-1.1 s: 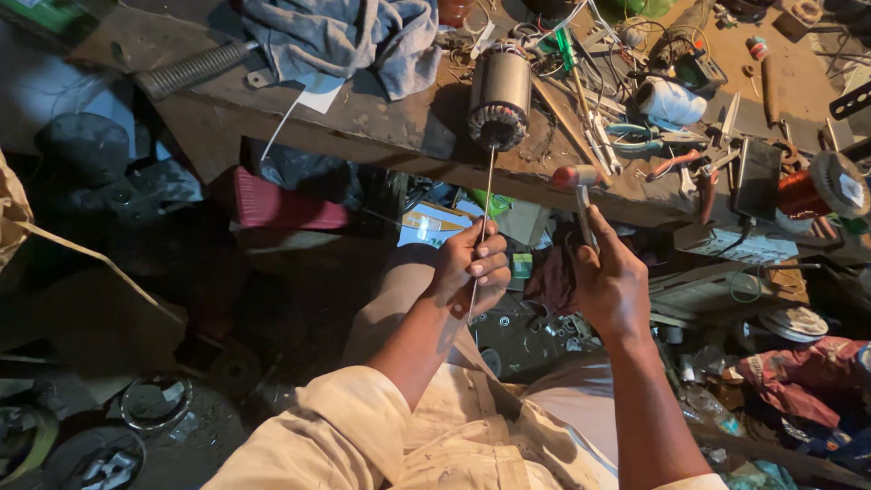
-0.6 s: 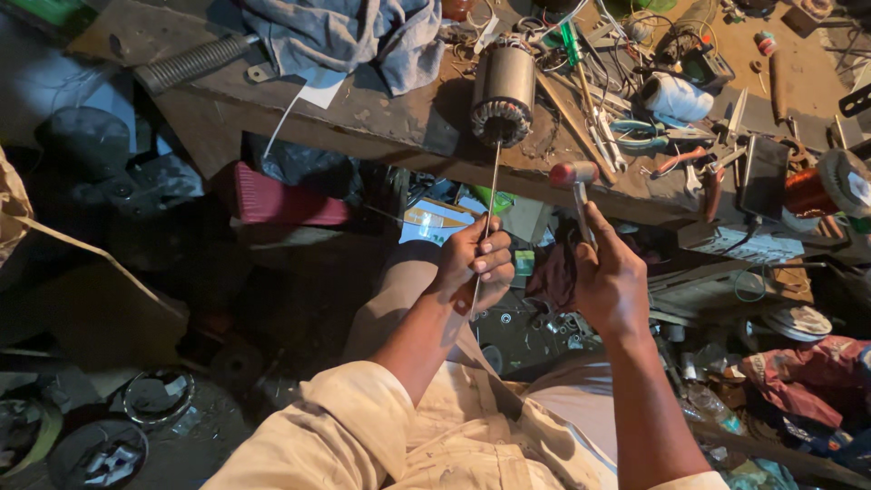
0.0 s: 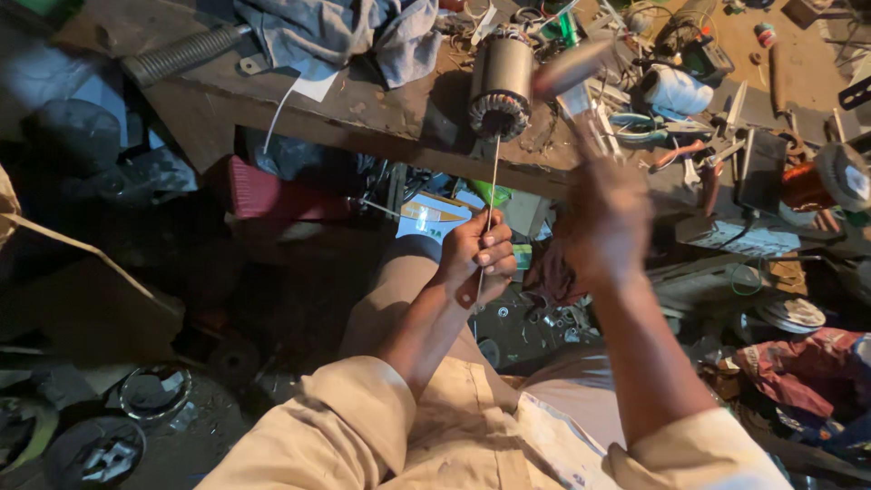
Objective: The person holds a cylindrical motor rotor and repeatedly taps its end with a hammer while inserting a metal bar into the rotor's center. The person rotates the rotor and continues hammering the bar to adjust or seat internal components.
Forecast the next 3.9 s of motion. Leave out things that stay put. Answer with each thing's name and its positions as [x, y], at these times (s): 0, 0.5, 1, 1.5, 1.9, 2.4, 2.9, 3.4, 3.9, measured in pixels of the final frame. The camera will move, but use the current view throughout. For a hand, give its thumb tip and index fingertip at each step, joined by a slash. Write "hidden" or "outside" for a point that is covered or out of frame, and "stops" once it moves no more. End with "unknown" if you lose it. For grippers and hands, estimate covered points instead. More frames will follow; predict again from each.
red-faced mallet hammer: [588, 139] [530, 193] [588, 266] [571, 339] [558, 355] [551, 354] [554, 354] [566, 343] [598, 280]
flat steel bar (ruler): [489, 225] [488, 237] [520, 283] [577, 336] [559, 343] [553, 340] [556, 341] [571, 331] [593, 284]
cylindrical motor rotor: [501, 87] [501, 87] [501, 87] [501, 87] [497, 86] [510, 93] [507, 89] [525, 94] [525, 81]
left hand: [487, 211]/[491, 223] [494, 226]/[492, 237] [507, 289]/[512, 314] [534, 172]/[518, 177] [511, 78]/[475, 56] [537, 87]/[495, 72] [539, 77]/[482, 30] [544, 51]/[499, 51] [582, 310]/[576, 316]
right hand: [576, 185]/[574, 138] [545, 225]/[523, 165] [584, 249]/[595, 210] [586, 308]/[560, 305] [575, 317]/[551, 315] [567, 318]/[545, 316] [564, 318]/[546, 318] [581, 304]/[557, 304] [612, 240]/[592, 228]

